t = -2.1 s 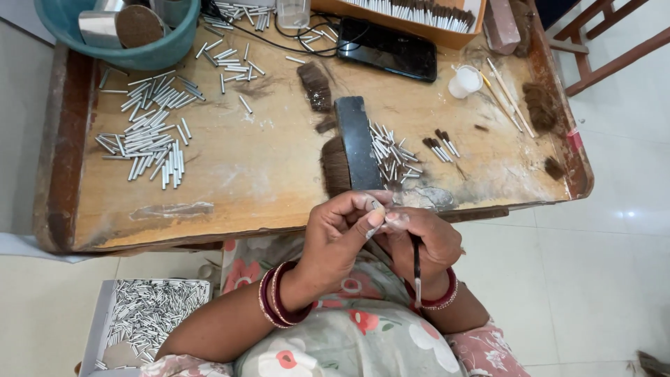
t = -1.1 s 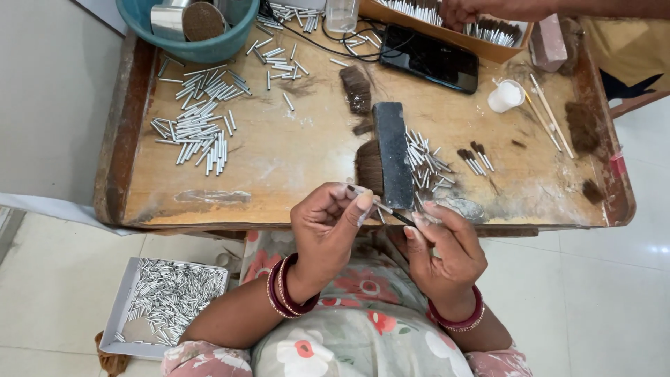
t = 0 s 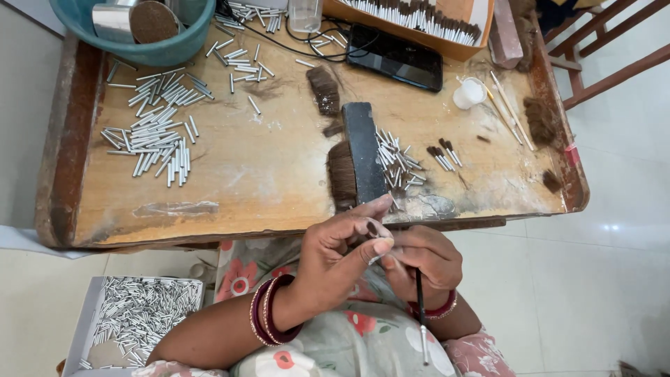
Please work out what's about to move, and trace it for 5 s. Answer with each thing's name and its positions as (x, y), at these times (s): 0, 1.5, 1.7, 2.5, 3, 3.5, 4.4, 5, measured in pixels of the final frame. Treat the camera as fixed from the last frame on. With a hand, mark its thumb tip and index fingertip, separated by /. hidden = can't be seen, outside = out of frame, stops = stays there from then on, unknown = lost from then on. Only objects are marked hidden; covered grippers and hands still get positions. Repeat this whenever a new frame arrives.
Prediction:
thin black-handled brush tool: (420, 296) (396, 216) (394, 213) (445, 281) (446, 290) (448, 201) (404, 154) (450, 136)
metal ferrule with brown bristles: hidden (349, 188) (354, 191) (389, 239) (389, 236) (433, 186) hidden hidden
left hand: (386, 246)/(386, 253) (341, 187)/(345, 185) (344, 191)/(346, 188) (384, 242)/(384, 231) (384, 240)/(386, 235) (368, 203)/(355, 172) (394, 209)/(385, 140) (391, 186)/(389, 88)
right hand: (387, 249)/(397, 244) (403, 221)/(410, 209) (405, 220)/(411, 210) (396, 248)/(399, 235) (392, 251)/(402, 242) (435, 194)/(438, 185) (414, 167)/(417, 158) (423, 153)/(438, 132)

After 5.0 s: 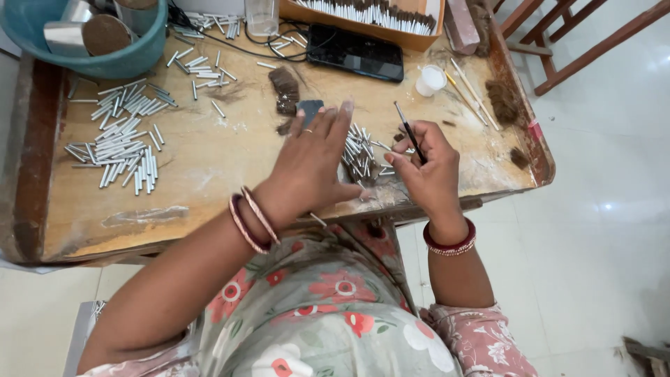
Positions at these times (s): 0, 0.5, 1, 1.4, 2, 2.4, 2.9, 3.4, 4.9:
thin black-handled brush tool: (411, 138) (400, 165) (395, 202) (396, 218) (438, 278) (421, 293) (408, 166) (414, 165) (395, 238)
metal ferrule with brown bristles: hidden (365, 159) (363, 179) (348, 188) (371, 236) (371, 238) (403, 167) hidden hidden
left hand: (360, 193)/(344, 99) (367, 159)/(362, 168) (357, 172)/(358, 176) (348, 189)/(345, 195) (362, 225)/(370, 226) (375, 244)/(377, 241) (307, 193)/(287, 172) (335, 194)/(334, 181) (318, 209)/(317, 212)
right hand: (388, 158)/(399, 136) (382, 183)/(403, 148) (405, 209)/(410, 202) (393, 218)/(402, 210) (384, 250)/(390, 242) (379, 253)/(389, 247) (406, 169)/(411, 158) (400, 174)/(405, 172) (372, 229)/(381, 218)

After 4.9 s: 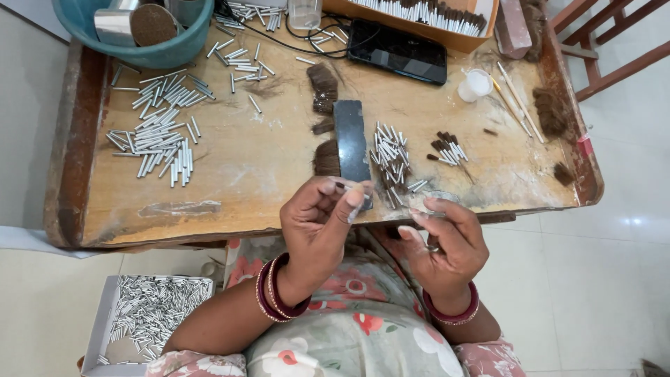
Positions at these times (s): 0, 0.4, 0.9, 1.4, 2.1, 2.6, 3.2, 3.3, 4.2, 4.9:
thin black-handled brush tool: (429, 232) (459, 278) (445, 300) (447, 181) (435, 178) (429, 210) (401, 217) (404, 219) (436, 301) (416, 195)
metal ferrule with brown bristles: (354, 192) (396, 236) (399, 233) (434, 179) hidden hidden hidden hidden hidden hidden
metal ferrule with brown bristles: hidden hidden hidden hidden hidden (381, 188) (365, 194) (366, 197) (391, 236) hidden
left hand: (355, 195)/(353, 199) (388, 229)/(387, 230) (402, 242)/(402, 246) (334, 175)/(323, 158) (368, 187)/(365, 175) (380, 200)/(378, 190) (367, 197)/(367, 201) (365, 199)/(366, 201) (394, 243)/(397, 239) (348, 191)/(343, 179)
right hand: (405, 222)/(416, 211) (405, 247)/(410, 238) (407, 250)/(416, 244) (437, 180)/(442, 169) (429, 187)/(435, 176) (413, 221)/(422, 194) (409, 222)/(415, 214) (407, 222)/(418, 215) (398, 253)/(410, 250) (421, 203)/(427, 197)

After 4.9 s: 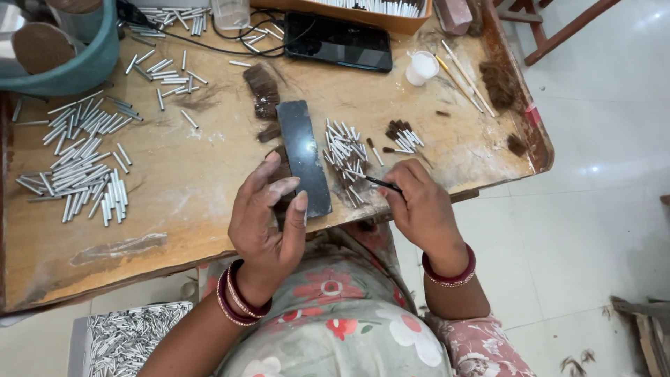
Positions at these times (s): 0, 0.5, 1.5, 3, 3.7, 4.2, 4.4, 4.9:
thin black-handled brush tool: (379, 182) (388, 220) (419, 262) (358, 153) (387, 136) (416, 108) (372, 150) (388, 173)
metal ferrule with brown bristles: hidden (326, 193) (363, 230) hidden hidden hidden hidden hidden
left hand: (301, 192)/(294, 181) (321, 197)/(325, 192) (353, 234)/(351, 225) (284, 171)/(276, 161) (290, 178)/(284, 169) (283, 175)/(279, 166) (289, 179)/(286, 172) (338, 199)/(337, 184)
right hand: (385, 190)/(390, 183) (356, 231)/(381, 180) (373, 239)/(377, 225) (360, 160)/(367, 156) (385, 146)/(393, 136) (407, 124)/(415, 123) (370, 156)/(383, 157) (385, 172)/(392, 170)

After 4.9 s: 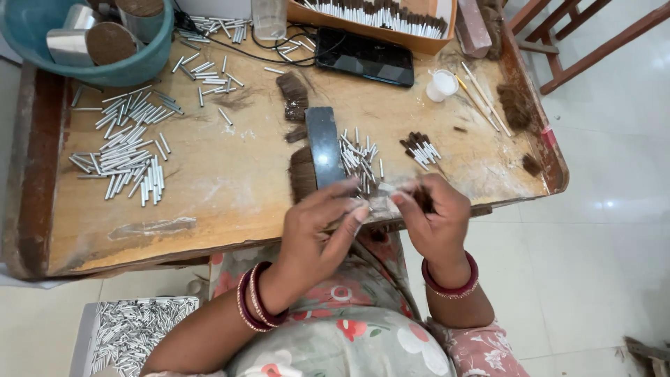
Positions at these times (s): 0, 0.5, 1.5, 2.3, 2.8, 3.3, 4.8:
thin black-handled brush tool: (403, 188) (420, 272) (389, 224) (423, 291) (420, 169) (411, 227) (431, 277)
metal ferrule with brown bristles: (379, 197) (373, 232) (329, 203) (378, 241) (398, 160) hidden hidden
metal ferrule with brown bristles: hidden hidden hidden hidden hidden (371, 209) (369, 247)
left hand: (356, 209)/(356, 195) (370, 227)/(374, 231) (331, 206)/(330, 209) (373, 251)/(376, 247) (323, 192)/(303, 163) (355, 215)/(352, 204) (357, 239)/(360, 240)
right hand: (400, 188)/(407, 186) (378, 233)/(390, 230) (377, 227)/(388, 214) (382, 255)/(389, 247) (413, 172)/(419, 165) (384, 208)/(404, 197) (382, 254)/(385, 247)

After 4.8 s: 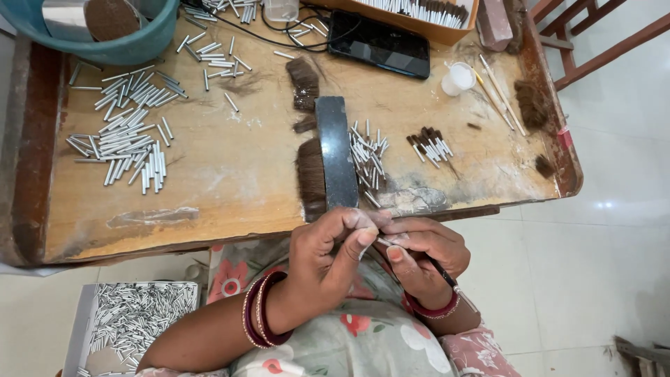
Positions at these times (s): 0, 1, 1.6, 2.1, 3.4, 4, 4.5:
thin black-handled brush tool: (442, 272) (394, 139) (392, 251) (388, 212) (435, 293) (402, 141) (416, 167)
metal ferrule with brown bristles: hidden hidden (388, 208) (353, 193) (381, 233) hidden hidden
left hand: (369, 230)/(372, 231) (328, 168)/(319, 158) (381, 215)/(386, 205) (342, 193)/(346, 190) (386, 243)/(388, 245) (326, 164)/(323, 147) (361, 181)/(358, 161)
right hand: (392, 246)/(394, 239) (396, 140)/(403, 141) (383, 214)/(404, 209) (398, 217)/(403, 210) (390, 250)/(400, 244) (404, 148)/(404, 139) (409, 171)/(412, 166)

